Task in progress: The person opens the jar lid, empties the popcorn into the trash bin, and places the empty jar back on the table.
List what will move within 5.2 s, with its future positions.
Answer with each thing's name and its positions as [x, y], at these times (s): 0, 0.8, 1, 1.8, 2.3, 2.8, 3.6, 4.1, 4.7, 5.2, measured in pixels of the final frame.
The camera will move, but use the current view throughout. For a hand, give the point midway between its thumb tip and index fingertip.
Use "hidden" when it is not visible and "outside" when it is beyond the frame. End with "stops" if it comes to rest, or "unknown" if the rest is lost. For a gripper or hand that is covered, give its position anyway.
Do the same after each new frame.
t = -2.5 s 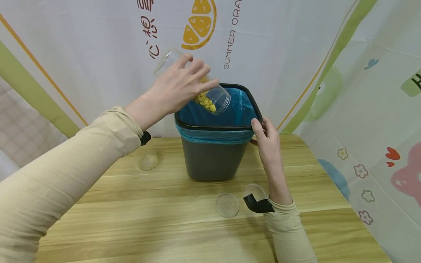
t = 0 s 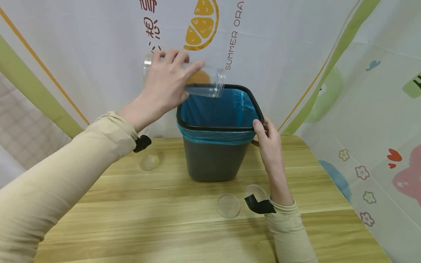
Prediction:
clear plastic jar: [184, 75] [175, 81] [170, 82] [159, 98] [157, 110] [159, 125] [165, 142] [167, 149] [167, 154] [167, 155]
left hand: [190, 75] [173, 79] [170, 79] [158, 92] [157, 105] [159, 122] [164, 140] [166, 145] [165, 151] [165, 153]

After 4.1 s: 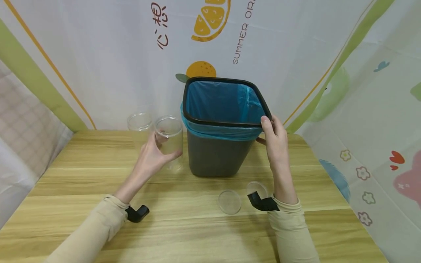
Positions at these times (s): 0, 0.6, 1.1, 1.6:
left hand: [169, 139] [167, 146] stops

